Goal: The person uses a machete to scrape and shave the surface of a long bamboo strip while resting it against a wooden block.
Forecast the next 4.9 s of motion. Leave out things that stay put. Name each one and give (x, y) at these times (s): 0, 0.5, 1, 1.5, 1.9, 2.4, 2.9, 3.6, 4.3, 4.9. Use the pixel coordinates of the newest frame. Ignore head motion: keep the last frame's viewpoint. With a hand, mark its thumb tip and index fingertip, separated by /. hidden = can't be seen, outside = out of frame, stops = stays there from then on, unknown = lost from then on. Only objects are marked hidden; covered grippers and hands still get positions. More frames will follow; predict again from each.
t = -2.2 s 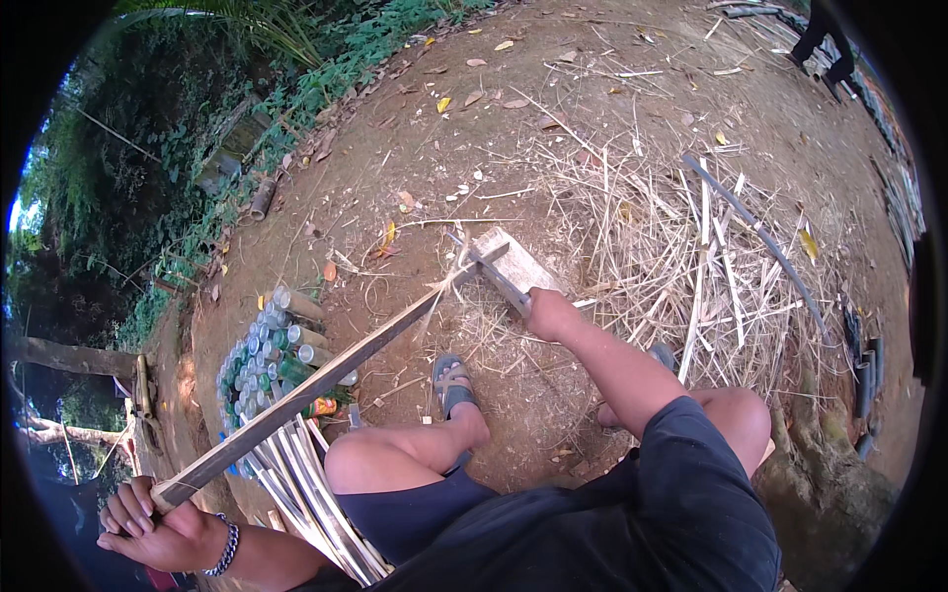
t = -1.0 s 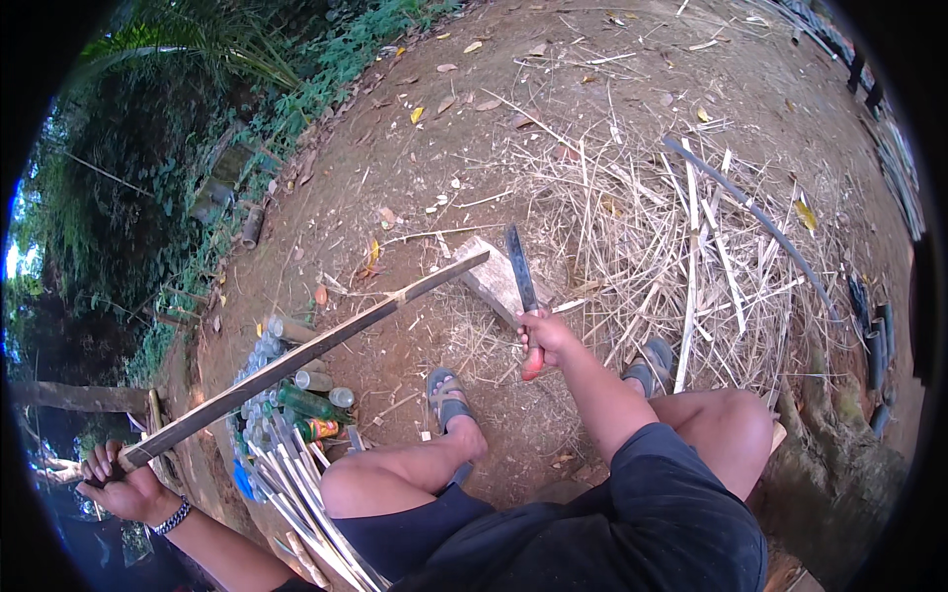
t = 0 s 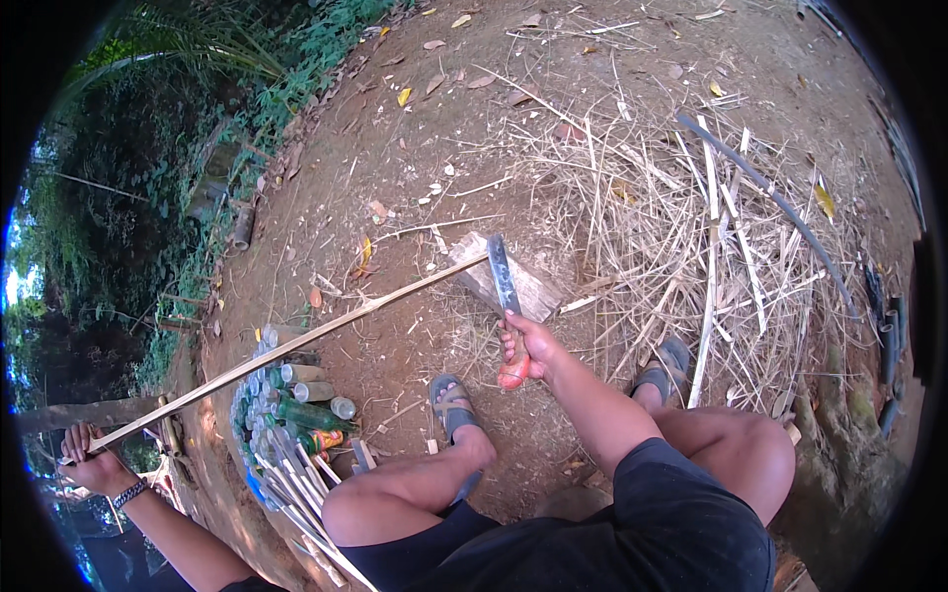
long bamboo strip: (289, 348) (291, 339) (290, 333) (280, 346) (262, 380) (247, 452) (239, 488) (270, 467) (302, 394) (300, 381)
machete with orange handle: (508, 299) (492, 290) (482, 281) (467, 289) (377, 351) (307, 446) (422, 376) (368, 354) (492, 277) (516, 271)
left hand: (56, 464)/(75, 457) (49, 442)/(67, 435) (38, 421)/(57, 424) unknown
right hand: (508, 312)/(502, 327) (494, 305)/(487, 321) (483, 292)/(475, 307) (469, 302)/(458, 318) (404, 374)/(396, 395) (332, 466)/(328, 487) (443, 436)/(452, 419) (431, 393)/(432, 377) (516, 317)/(514, 306) (537, 312)/(539, 303)

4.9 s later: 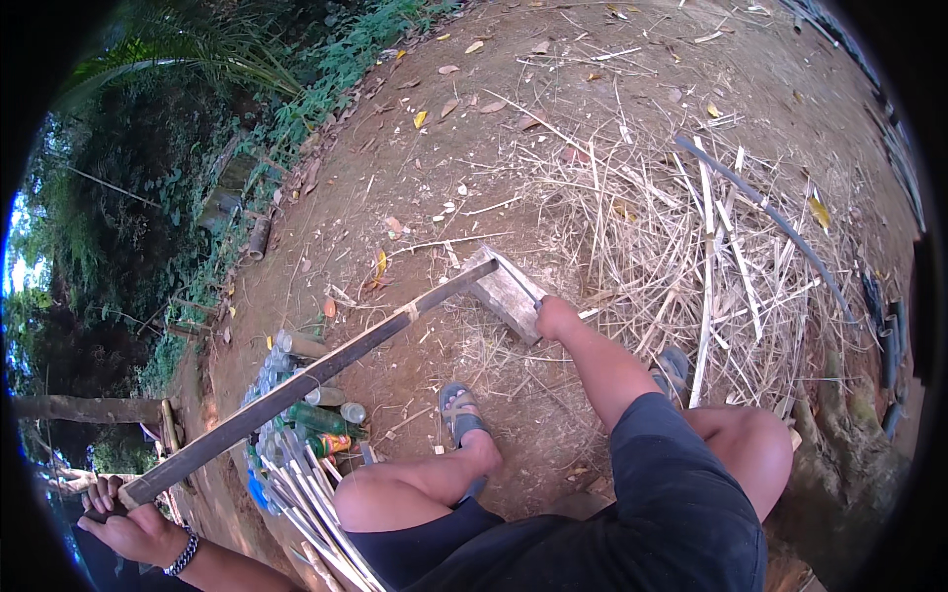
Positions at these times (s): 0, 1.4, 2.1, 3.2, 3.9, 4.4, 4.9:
long bamboo strip: (318, 373) (297, 506) (305, 504) (317, 417) (325, 395) (320, 386) (294, 404)
machete with orange handle: (521, 283) (301, 460) (335, 442) (403, 349) (388, 358) (523, 272) (537, 317)
left hand: (82, 513)/(97, 507) outside outside (137, 581)/(166, 585) (118, 551)/(148, 563) (116, 536)/(144, 546) (144, 588)/(143, 559)
right hand: (541, 320)/(543, 313) (384, 497)/(382, 477) (409, 482)/(415, 466) (468, 377)/(470, 368) (452, 369)/(451, 357) (539, 311)/(541, 303) (526, 351)/(533, 354)

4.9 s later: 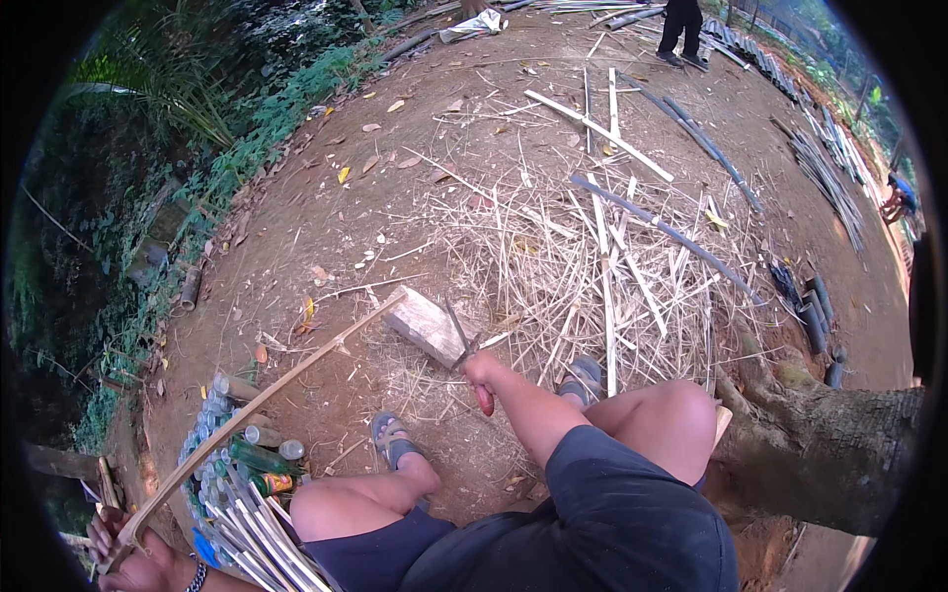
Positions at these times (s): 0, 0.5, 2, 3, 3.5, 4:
long bamboo strip: (255, 404) (262, 437) (271, 490) (273, 442) (271, 411) (273, 401)
machete with orange handle: (465, 340) (503, 365) (315, 419) (412, 348) (373, 351) (440, 317)
right hand: (457, 371)/(464, 374) (500, 392)/(508, 397) (374, 462)/(375, 448) (422, 390)/(423, 379) (421, 373)/(420, 362) (455, 348)/(460, 343)

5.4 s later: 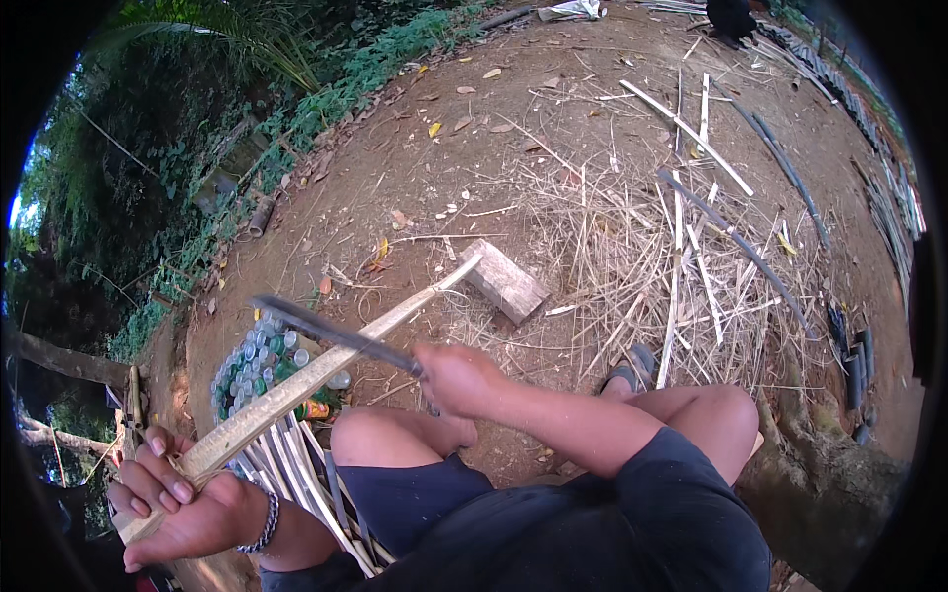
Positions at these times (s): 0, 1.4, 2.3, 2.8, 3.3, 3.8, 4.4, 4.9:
long bamboo strip: (326, 366) (329, 288) (330, 318) (342, 313) (339, 321) (337, 311) (343, 331) (340, 335)
machete with orange handle: (363, 346) (511, 280) (436, 292) (476, 281) (488, 279) (490, 277) (501, 294) (513, 292)
left hand: (133, 564)/(148, 495) (61, 338)/(71, 364) (106, 497)/(126, 451) (99, 509)/(122, 460) (95, 509)/(119, 456) (82, 398)/(97, 424) (75, 472)/(99, 434) (77, 471)/(97, 433)
right hand: (451, 369)/(449, 358) (517, 306)/(522, 303) (472, 334)/(470, 326) (486, 326)/(489, 316) (502, 316)/(503, 308) (501, 312)/(507, 307) (517, 335)/(520, 329) (547, 323)/(550, 315)

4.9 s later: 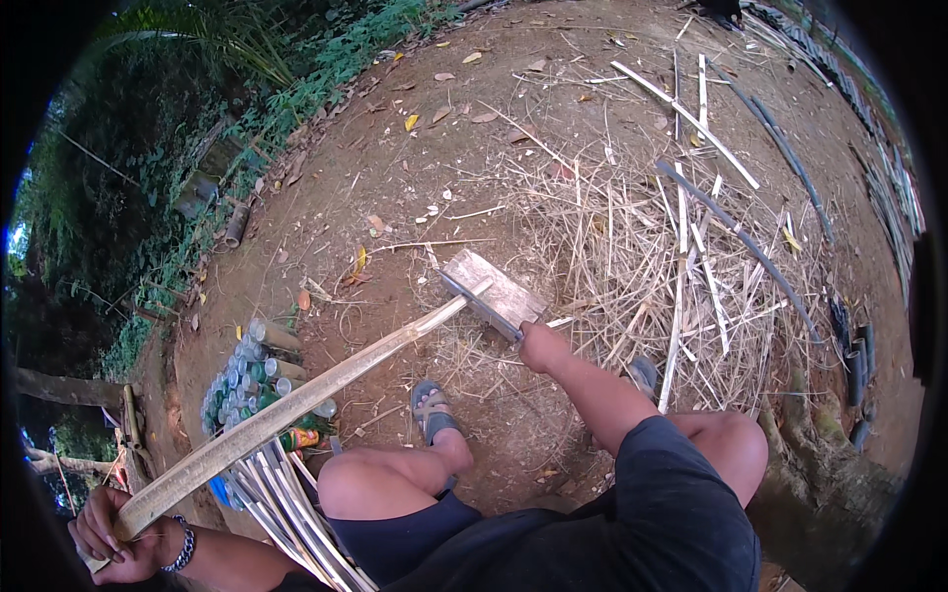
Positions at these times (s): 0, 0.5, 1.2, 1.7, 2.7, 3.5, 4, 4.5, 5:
long bamboo strip: (304, 398) (310, 378) (308, 380) (302, 378) (317, 384) (307, 381) (336, 419) (468, 312) (541, 309)
machete with orange handle: (492, 311) (519, 287) (509, 305) (503, 303) (463, 323) (510, 296) (532, 305) (682, 261) (674, 225)
right hand: (531, 344)/(534, 333) (543, 334)/(543, 327) (518, 348)/(521, 342) (530, 339)/(531, 332) (497, 356)/(498, 352) (535, 343)/(538, 338) (508, 301)/(505, 309) (635, 239)/(637, 250) (518, 306)/(547, 288)

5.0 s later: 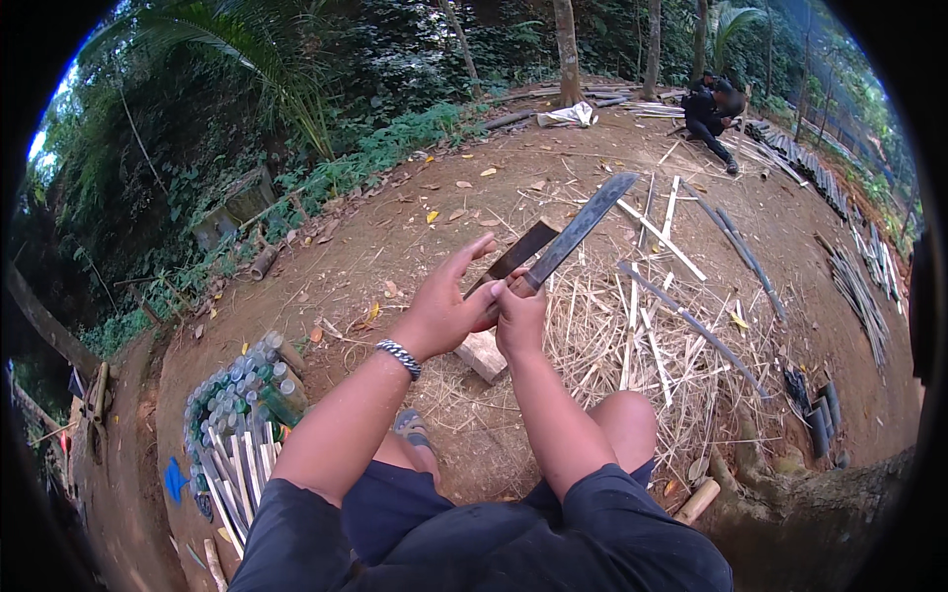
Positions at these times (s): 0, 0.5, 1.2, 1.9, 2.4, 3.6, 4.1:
long bamboo strip: (504, 266) (412, 272) (461, 302) (447, 311) (473, 274) (510, 231) (340, 236)
machete with orange handle: (567, 241) (506, 235) (502, 208) (523, 212) (562, 225) (737, 267) (608, 322)
left hand: (488, 279)/(483, 248) (435, 266)/(437, 253) (448, 287)/(441, 274) (430, 301)/(419, 256) (485, 281)/(485, 277) (523, 235)/(518, 238) (247, 157)/(268, 156)
right hand: (494, 276)/(509, 272) (453, 314)/(470, 298) (443, 295)/(456, 281) (452, 292)/(475, 283) (551, 300)/(562, 273) (728, 328)/(741, 314) (596, 364)/(603, 359)

